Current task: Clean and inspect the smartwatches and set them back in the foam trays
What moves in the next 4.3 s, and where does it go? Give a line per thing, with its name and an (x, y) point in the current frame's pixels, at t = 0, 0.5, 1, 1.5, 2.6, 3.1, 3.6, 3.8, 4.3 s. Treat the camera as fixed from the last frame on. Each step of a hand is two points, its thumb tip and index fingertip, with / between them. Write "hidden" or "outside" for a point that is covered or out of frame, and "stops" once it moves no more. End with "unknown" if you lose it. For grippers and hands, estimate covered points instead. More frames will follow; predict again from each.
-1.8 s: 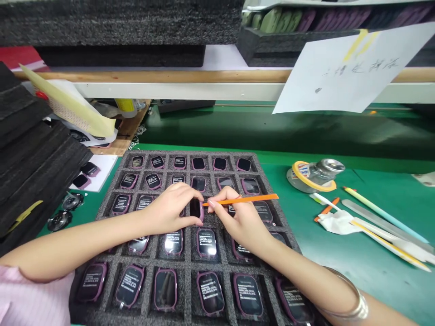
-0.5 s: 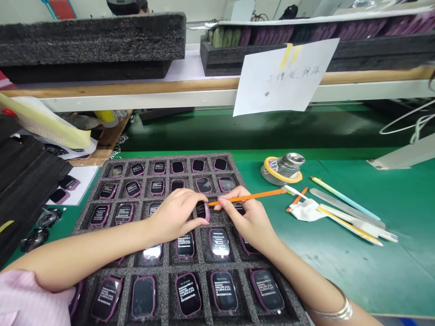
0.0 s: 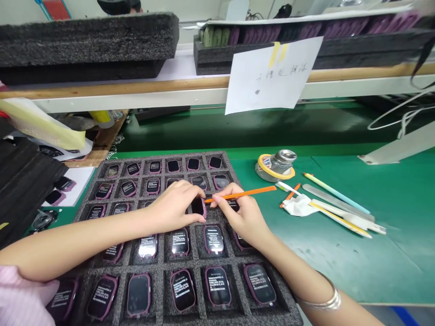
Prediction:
orange plastic pry stick: (241, 195) (298, 193) (275, 190) (275, 189) (376, 226) (430, 305) hidden (368, 270) (301, 233)
left hand: (207, 220)/(204, 199) (245, 220)/(235, 204) (231, 214)/(230, 205) (230, 214)/(232, 205) (267, 270)/(254, 236) (250, 247)/(245, 234) (242, 250)/(244, 240) (242, 253)/(245, 243) (240, 251)/(243, 232)
right hand: (217, 193)/(219, 201) (259, 180)/(257, 186) (243, 188)/(245, 197) (244, 186)/(244, 194) (327, 195)/(298, 197) unknown

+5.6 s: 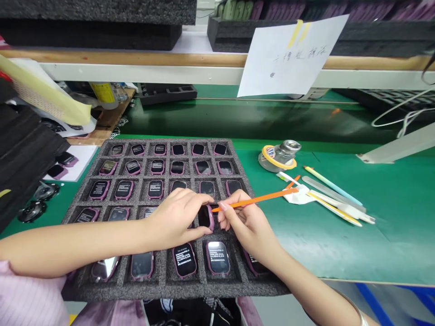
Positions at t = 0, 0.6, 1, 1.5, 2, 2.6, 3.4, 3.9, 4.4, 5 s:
orange plastic pry stick: (256, 199) (241, 185) (214, 199) (215, 200) (219, 187) (229, 155) (238, 215) (229, 213) (285, 230) (277, 214)
gray foam compartment tray: (167, 201) (167, 201) (167, 201) (167, 201) (167, 201) (168, 177) stops
purple smartwatch: (206, 217) (208, 191) stops
purple smartwatch: hidden (178, 220) (173, 219) (175, 220) (182, 192) stops
purple smartwatch: (184, 259) (184, 259) (184, 259) (184, 259) (184, 259) (186, 223) (179, 229) (179, 228) (187, 229) (186, 228)
purple smartwatch: (218, 257) (218, 257) (218, 257) (218, 257) (218, 257) (218, 257) (218, 257) (218, 257) (218, 257) (211, 222)
left hand: (210, 231)/(211, 204) (187, 233)/(185, 217) (176, 232)/(177, 222) (178, 233)/(176, 211) (180, 242)/(178, 199) (197, 229)/(192, 218) (184, 238)/(188, 226) (186, 242)/(182, 220) (201, 239)/(199, 218) (220, 234)/(218, 223)
right hand: (220, 202)/(224, 211) (198, 192)/(206, 198) (184, 205)/(191, 209) (183, 207)/(189, 213) (190, 188)/(193, 195) (202, 156)/(208, 164) (199, 209)/(200, 216) (193, 213)/(192, 224) (226, 210)/(223, 217) (234, 207)/(232, 217)

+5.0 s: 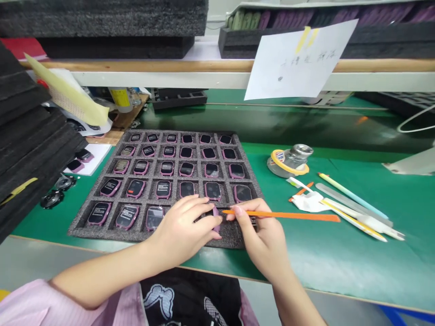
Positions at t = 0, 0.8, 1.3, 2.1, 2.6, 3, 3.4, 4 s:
orange plastic pry stick: (280, 215) (357, 232) (343, 224) (315, 209) (323, 212) (261, 213) (188, 201) (186, 201)
purple smartwatch: (127, 216) (127, 216) (127, 216) (127, 216) (127, 216) (136, 217) (145, 218) (122, 216)
purple smartwatch: (99, 213) (99, 213) (99, 213) (99, 213) (99, 213) (99, 213) (99, 213) (126, 215)
left hand: (221, 231)/(220, 220) (253, 252)/(241, 218) (274, 241)/(261, 214) (255, 236)/(253, 211) (191, 233)/(189, 231) (158, 234)/(160, 219) (151, 232)/(152, 217) (138, 238)/(133, 224)
right hand: (236, 205)/(234, 215) (299, 203)/(292, 209) (290, 201)/(280, 206) (270, 201)/(272, 215) (266, 205)/(271, 218) (210, 203)/(209, 207) (158, 205)/(158, 214) (157, 206)/(156, 214)

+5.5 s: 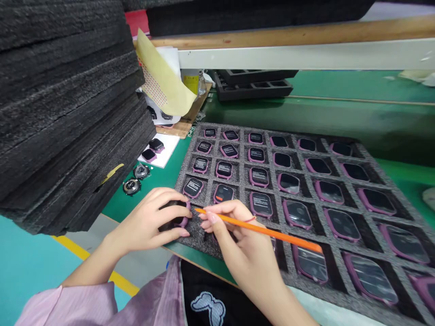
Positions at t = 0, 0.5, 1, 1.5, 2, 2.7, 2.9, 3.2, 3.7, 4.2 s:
orange plastic pry stick: (257, 229) (237, 218) (302, 195) (226, 162) (226, 166) (280, 163) (267, 168) (268, 171) (352, 165) (343, 182)
purple smartwatch: (193, 187) (193, 187) (193, 188) (186, 185) (187, 184) hidden hidden hidden (214, 183) (214, 183)
purple smartwatch: (223, 195) (223, 195) (223, 195) (223, 195) (220, 193) (215, 191) (216, 190) (216, 189) hidden hidden
purple smartwatch: (261, 205) (261, 205) (261, 205) (261, 205) (261, 205) (261, 205) (261, 205) (261, 205) (262, 206) (251, 200)
left hand: (186, 229)/(190, 218) (189, 234)/(186, 209) (203, 200)/(204, 194) (193, 198)/(193, 189) (197, 199)/(190, 177) (226, 204)/(227, 191) (226, 206)/(226, 190) (226, 206)/(224, 179) (277, 228)/(273, 206) (264, 215)/(265, 200)
right hand: (210, 212)/(206, 214) (198, 211)/(198, 217) (226, 183)/(226, 189) (197, 166)/(206, 174) (198, 173)/(204, 179) (244, 165)/(247, 175) (235, 172)/(239, 181) (236, 176)/(238, 184) (305, 160)/(296, 170) (299, 177)/(292, 187)

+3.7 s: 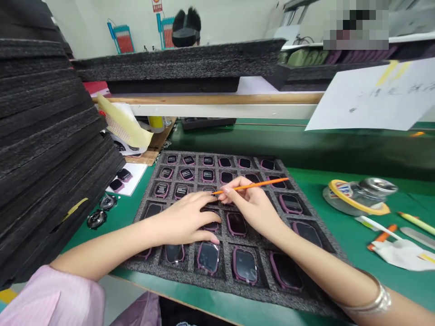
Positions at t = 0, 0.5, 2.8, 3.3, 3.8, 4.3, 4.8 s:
orange plastic pry stick: (250, 186) (250, 198) hidden (231, 173) (233, 174) (234, 167) (206, 167)
purple smartwatch: (211, 224) (202, 220) (208, 220) stops
left hand: (217, 242)/(217, 222) (209, 232)/(211, 218) unknown
right hand: (221, 184)/(225, 191) (221, 197)/(225, 205) unknown

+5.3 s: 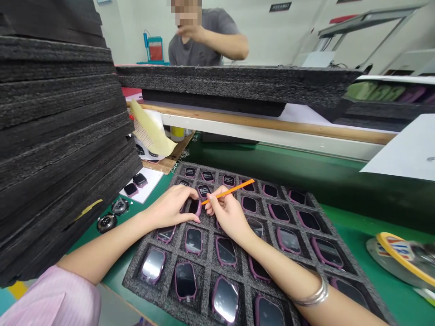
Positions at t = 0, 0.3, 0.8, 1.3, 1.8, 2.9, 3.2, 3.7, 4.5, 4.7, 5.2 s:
orange plastic pry stick: (228, 192) (231, 191) (201, 186) (199, 188) (226, 176) (201, 169) (212, 167) (234, 171) (225, 173) (225, 172) (255, 162)
left hand: (201, 221)/(195, 202) (187, 213)/(184, 209) (178, 213)/(178, 206) (178, 214)/(176, 193) (192, 193)/(190, 192) (182, 192)/(181, 177) (183, 190)/(184, 181) (211, 200)/(209, 192) (205, 198)/(203, 185) (204, 197)/(203, 184) (222, 206)/(224, 198)
right hand: (205, 192)/(211, 200) (207, 189)/(212, 198) (180, 185)/(187, 192) (178, 191)/(185, 196) (205, 169)/(201, 173) (182, 171)/(183, 173) (195, 168)/(194, 170) (214, 169)/(212, 169) (206, 174)/(206, 178) (206, 175)/(205, 178) (231, 162)/(229, 163)

